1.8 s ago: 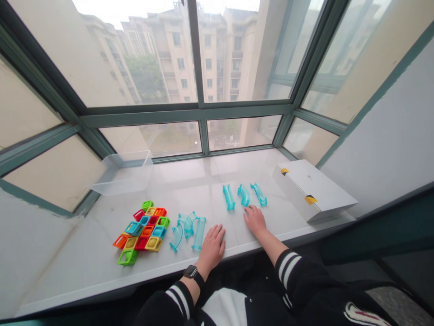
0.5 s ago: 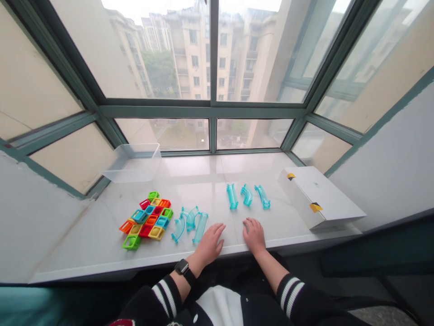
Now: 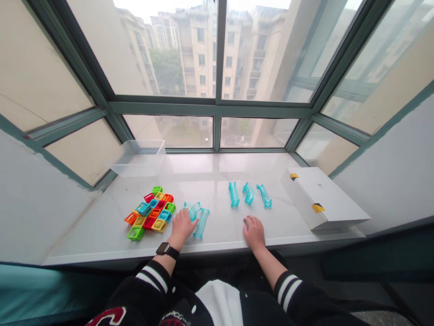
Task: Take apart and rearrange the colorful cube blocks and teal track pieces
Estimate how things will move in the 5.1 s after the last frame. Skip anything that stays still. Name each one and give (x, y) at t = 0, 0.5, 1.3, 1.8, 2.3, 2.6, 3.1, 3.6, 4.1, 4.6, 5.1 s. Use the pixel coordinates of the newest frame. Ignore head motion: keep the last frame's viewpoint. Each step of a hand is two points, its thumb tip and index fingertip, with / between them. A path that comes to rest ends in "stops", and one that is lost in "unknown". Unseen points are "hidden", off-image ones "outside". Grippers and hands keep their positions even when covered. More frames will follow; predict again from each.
curved teal track piece: (191, 213) (189, 212) (186, 215) (184, 217) (184, 221) (189, 221) (212, 218) (225, 219) (250, 197) (253, 188) (251, 187)
left hand: (195, 219)/(188, 211) (191, 219)/(189, 216) (187, 210)/(184, 212) (187, 212)/(187, 212) (188, 215)/(187, 214) (193, 219)/(193, 210) (209, 220)/(207, 217) (218, 219)/(219, 216) (249, 216)/(248, 207) (250, 221)/(252, 212) (237, 230)/(243, 224)
right hand: (247, 225)/(243, 220) (247, 225)/(243, 220) (247, 225)/(244, 220) (247, 225)/(244, 220) (247, 225)/(244, 220) (246, 225)/(243, 220) (238, 229)/(235, 218) (238, 229)/(233, 226) (257, 208)/(255, 207) (257, 197)/(255, 196) (255, 197)/(253, 196)

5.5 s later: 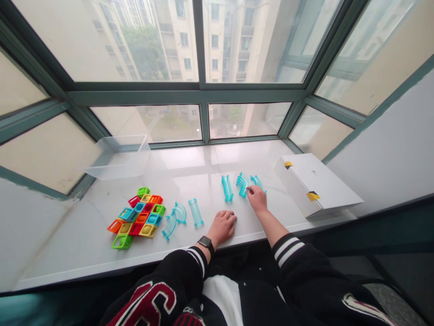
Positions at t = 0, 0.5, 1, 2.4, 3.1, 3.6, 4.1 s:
straight teal track piece: (196, 213) (196, 213) (196, 213) (196, 213) (209, 221) (210, 227) (210, 225)
left hand: (233, 226)/(238, 219) (233, 226)/(238, 219) (234, 227)/(238, 220) (198, 230)/(197, 221) (202, 232)/(204, 232) (200, 232)/(198, 234) (204, 235)/(206, 235)
right hand: (248, 190)/(246, 190) (248, 192)/(246, 187) (249, 194)/(248, 187) (243, 219)/(238, 218) stops

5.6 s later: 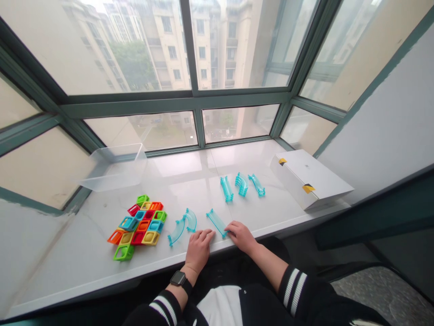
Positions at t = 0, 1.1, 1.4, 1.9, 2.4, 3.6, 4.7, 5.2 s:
straight teal track piece: (217, 224) (227, 187) stops
curved teal track piece: (192, 220) (192, 220) (192, 220) (192, 220) (192, 220) (214, 219) (219, 218) (222, 217)
curved teal track piece: (178, 231) (178, 231) (178, 231) (178, 231) (178, 231) (204, 221) (199, 217) (199, 217)
left hand: (205, 242)/(215, 233) (226, 206)/(227, 196) (226, 203)/(226, 194) (226, 204)/(225, 195) (226, 204)/(226, 195) (209, 235)/(211, 223) (211, 238)/(214, 226) (212, 239)/(218, 228)
right hand: (230, 233)/(224, 232) (235, 195)/(230, 192) (234, 193)/(228, 190) (234, 194)/(229, 191) (234, 197)/(230, 186) (233, 226)/(230, 215) (229, 228)/(224, 224) (233, 227)/(229, 226)

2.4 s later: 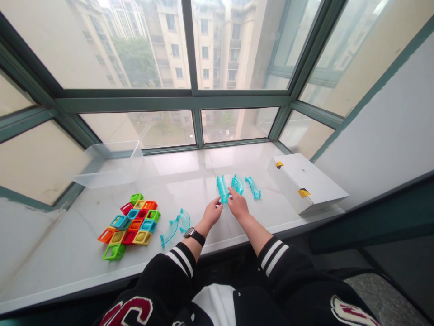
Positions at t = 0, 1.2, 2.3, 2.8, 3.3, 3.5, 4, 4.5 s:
curved teal track piece: (185, 219) (208, 220) (213, 220) (217, 219) (257, 187) (255, 188) (242, 178) (239, 180)
curved teal track piece: (171, 231) (198, 222) (193, 218) stops
left hand: (221, 206)/(221, 196) (203, 237)/(205, 225) (204, 240)/(208, 228) (206, 241)/(212, 230) stops
right hand: (230, 199)/(226, 188) (227, 228)/(224, 216) (223, 230)/(218, 226) (227, 229)/(223, 228) (268, 202)/(265, 201) (263, 201)/(260, 200) (246, 189)/(243, 188) (243, 189)/(240, 188)

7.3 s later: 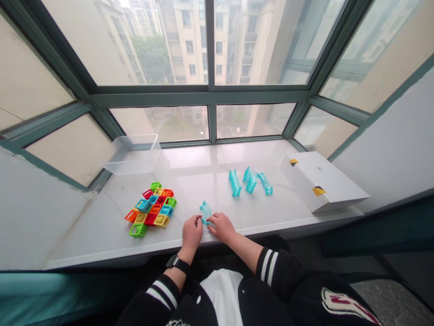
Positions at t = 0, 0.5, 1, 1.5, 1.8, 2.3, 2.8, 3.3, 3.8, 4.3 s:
curved teal track piece: (206, 213) (226, 200) (253, 174) stops
left hand: (199, 220)/(202, 217) (222, 212)/(226, 210) (254, 192)/(255, 186) (256, 185)/(249, 174) (256, 185)/(248, 174) (255, 186)/(247, 174) (254, 188)/(247, 175) (238, 201)/(240, 196) (167, 221)/(165, 216) (148, 208)/(134, 202)
right hand: (209, 227)/(206, 222) (234, 212)/(230, 212) (259, 186)/(256, 185) (257, 180)/(253, 179) (257, 181)/(253, 180) (256, 181)/(253, 178) (257, 183)/(254, 177) (256, 198)/(256, 195) (248, 213)/(245, 212) (248, 214)/(245, 212)

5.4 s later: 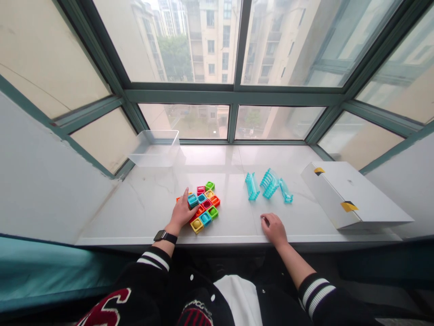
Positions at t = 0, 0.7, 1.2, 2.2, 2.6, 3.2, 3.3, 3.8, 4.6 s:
cluster of colorful cube blocks: (199, 207) (206, 218) (203, 216) stops
green cube block: (210, 187) (225, 199) (226, 199) (252, 216) (260, 216) (248, 225) (248, 225) (255, 217) (256, 207)
left hand: (198, 205)/(188, 188) (203, 213)/(201, 192) (220, 226)/(224, 217) (222, 230)/(225, 219) (223, 230)/(228, 218) (244, 232)/(246, 217) (244, 232)/(247, 217) (237, 223)/(241, 209) (225, 219)/(227, 212)
right hand: (264, 220)/(261, 218) (263, 220)/(260, 218) (235, 212)/(229, 200) (252, 218)/(256, 215) (260, 222)/(259, 211) (246, 233)/(247, 216) (245, 233)/(247, 216) (252, 222)/(256, 208) (254, 210)/(259, 202)

